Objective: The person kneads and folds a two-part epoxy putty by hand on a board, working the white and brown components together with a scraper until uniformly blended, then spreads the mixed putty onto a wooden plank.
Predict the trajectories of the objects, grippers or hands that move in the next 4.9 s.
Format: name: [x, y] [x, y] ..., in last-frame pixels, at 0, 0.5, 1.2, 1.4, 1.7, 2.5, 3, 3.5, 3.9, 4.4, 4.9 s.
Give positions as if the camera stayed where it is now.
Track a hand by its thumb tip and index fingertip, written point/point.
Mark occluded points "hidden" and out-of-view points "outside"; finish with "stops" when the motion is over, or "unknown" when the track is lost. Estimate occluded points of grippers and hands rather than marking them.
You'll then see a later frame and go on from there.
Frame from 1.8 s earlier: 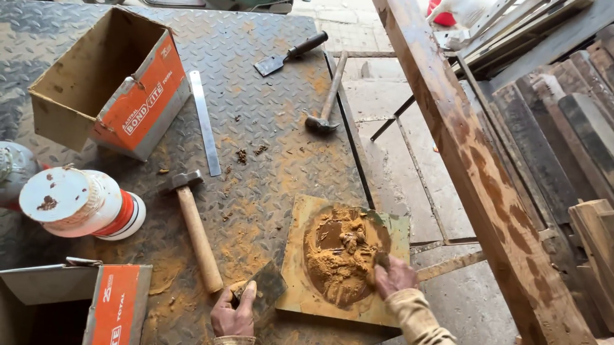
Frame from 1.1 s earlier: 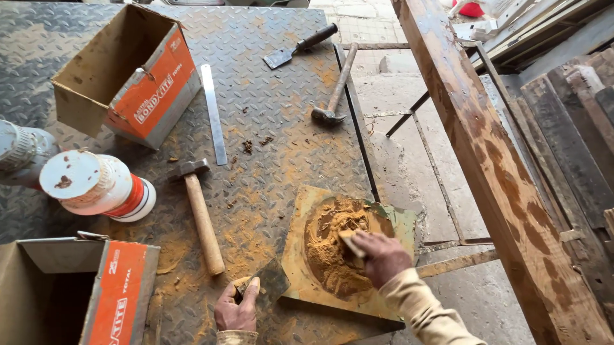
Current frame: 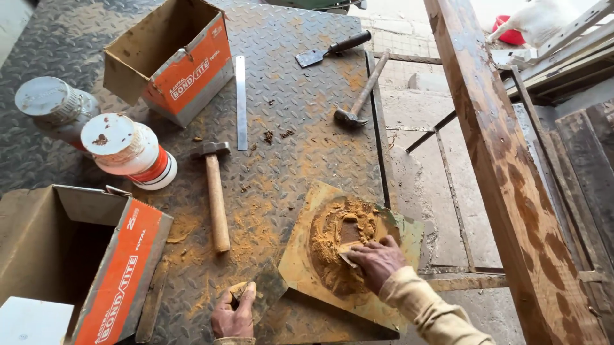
wide dark metal scraper: [264, 288] [262, 283] [262, 298] [260, 301] [265, 301] [268, 285] [263, 296] [260, 296] [263, 303] [269, 296] [271, 290]
small steel putty scraper: [349, 255] [349, 251] [347, 227] [348, 225] [366, 243] [369, 264] [371, 202] [319, 233] [332, 253] [350, 233] [340, 231]
brown epoxy putty: [341, 240] [338, 230] [334, 240] [334, 239] [337, 240] [337, 237] [342, 238] [336, 256] [342, 264] [335, 248] [344, 251]
left hand: [251, 287]/[247, 285] [248, 284]/[244, 284] [249, 298]/[246, 295] [248, 300]/[243, 298] [252, 301]/[247, 297] [256, 283]/[252, 280] [249, 298]/[246, 297] [245, 294]/[243, 293] [248, 304]/[247, 303] [255, 297]/[254, 296] [257, 290]/[253, 288]
right hand: [360, 262]/[348, 249] [352, 256]/[347, 242] [361, 225]/[359, 229] [368, 224]/[360, 221] [370, 252]/[360, 246] [382, 258]/[369, 252] [375, 208]/[369, 203] [334, 233]/[317, 227] [342, 254]/[339, 262] [370, 243]/[351, 232] [361, 225]/[339, 220]

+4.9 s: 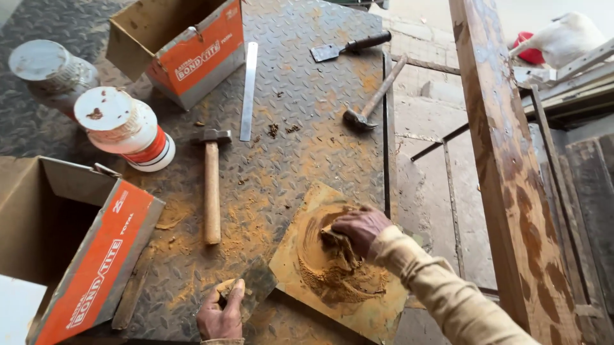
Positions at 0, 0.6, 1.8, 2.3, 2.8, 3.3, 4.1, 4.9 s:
wide dark metal scraper: [253, 286] [245, 262] [248, 279] [248, 297] [255, 264] [255, 259] [258, 272] [249, 312]
small steel putty scraper: [332, 236] [374, 256] [362, 250] [363, 241] [384, 281] [369, 292] [356, 244] [307, 267]
brown epoxy putty: [333, 257] [337, 254] [333, 252] [337, 254] [340, 252] [343, 257] [332, 242] [355, 243]
left hand: [238, 284]/[235, 281] [235, 260]/[233, 258] [236, 280]/[233, 276] [234, 300]/[230, 297] [242, 263]/[240, 261] [244, 255]/[244, 254] [244, 269]/[241, 266] [231, 319]/[227, 313]
right hand: [355, 233]/[333, 224] [390, 263]/[374, 255] [382, 258]/[363, 244] [386, 241]/[361, 233] [393, 290]/[387, 288] [363, 294]/[364, 304] [365, 254]/[360, 243] [324, 275]/[306, 269]

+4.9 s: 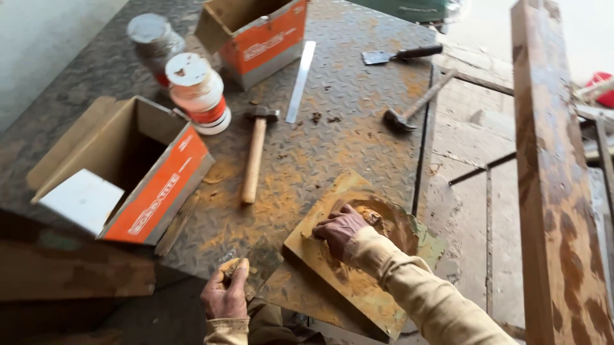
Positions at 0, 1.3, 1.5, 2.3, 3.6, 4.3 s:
wide dark metal scraper: [259, 264] [256, 248] [253, 240] [252, 235] [257, 253] [297, 223]
small steel putty scraper: [319, 234] [365, 211] [339, 233] [341, 224] [353, 232] [381, 319]
brown epoxy putty: [367, 219] [352, 224] [350, 210] [332, 225] [355, 220] [360, 227]
left hand: [242, 264]/[240, 261] [241, 246]/[240, 243] [239, 236]/[238, 234] [237, 235]/[238, 234] [241, 251]/[241, 250] [288, 216]/[287, 215]
right hand: [332, 243]/[317, 235] [377, 217]/[360, 208] [360, 242]/[340, 228] [360, 233]/[349, 212] [366, 268]/[343, 276] [389, 307]/[386, 311]

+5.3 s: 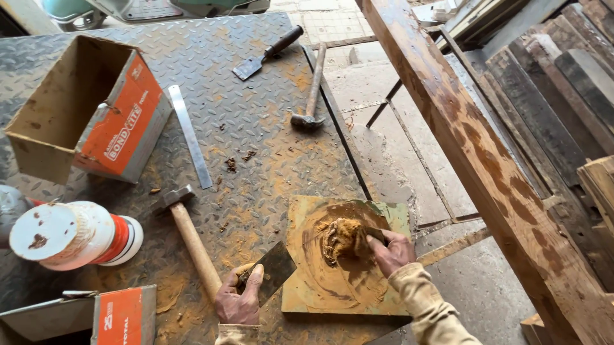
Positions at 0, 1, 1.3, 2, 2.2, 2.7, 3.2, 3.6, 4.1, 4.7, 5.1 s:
wide dark metal scraper: [272, 269] [265, 280] [263, 275] [263, 281] [261, 273] [253, 293] [254, 309] [267, 323] [270, 333] [263, 304] [256, 301]
small steel putty scraper: [372, 238] [346, 231] [345, 262] [341, 232] [344, 274] [353, 220] [328, 245] [335, 274] [349, 236] [342, 237] [380, 239]
brown epoxy putty: [344, 240] [335, 240] [345, 236] [330, 243] [346, 237] [335, 246] [328, 263] [335, 285] [344, 253] [337, 259] [346, 252]
left hand: [259, 270]/[256, 266] [251, 282]/[248, 278] [249, 283]/[245, 278] [249, 280]/[244, 276] [247, 278]/[243, 275] [237, 299]/[234, 296] [238, 318]/[236, 315] [251, 336]/[248, 332] [256, 344]/[251, 341] [248, 314]/[244, 311] [241, 307]/[239, 303]
right hand: [371, 240]/[368, 236] [362, 243]/[345, 229] [358, 268]/[341, 248] [359, 238]/[346, 228] [360, 276]/[345, 262] [363, 222]/[350, 213] [339, 244]/[324, 243] [348, 270]/[344, 279] [360, 240]/[344, 235] [358, 232]/[345, 229] [389, 237]/[377, 235]

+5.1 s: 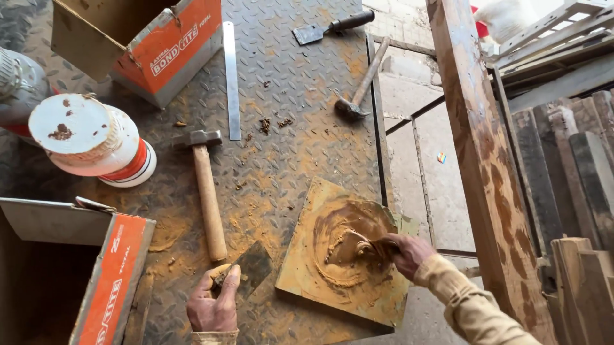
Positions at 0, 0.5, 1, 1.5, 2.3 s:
wide dark metal scraper: [249, 269] [269, 263] [268, 272] [277, 291] [267, 316]
small steel putty scraper: [382, 248] [381, 264] [357, 240] [372, 260] [333, 275]
brown epoxy putty: [350, 249] [356, 257] [346, 255] [347, 252] [343, 285]
left hand: [234, 270]/[232, 266] [255, 262]/[252, 258] [252, 275]/[249, 270] [261, 299]/[257, 293] [252, 324]/[249, 320]
right hand: [392, 249]/[379, 243] [381, 266]/[377, 262] [372, 246]/[367, 229] [393, 261]/[370, 249] [336, 276]/[333, 276]

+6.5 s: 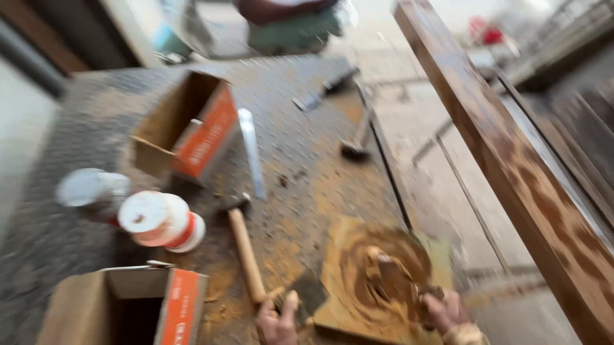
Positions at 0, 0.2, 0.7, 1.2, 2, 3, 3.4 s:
small steel putty scraper: [429, 302] outside outside outside [401, 292] [385, 291] [390, 280]
brown epoxy putty: [382, 276] [386, 289] [386, 289] [386, 289] [383, 274] stops
right hand: [426, 307]/[421, 302] [447, 343]/outside outside outside [402, 284]/[406, 290] [382, 311]/[377, 292] [390, 311]/[381, 286]

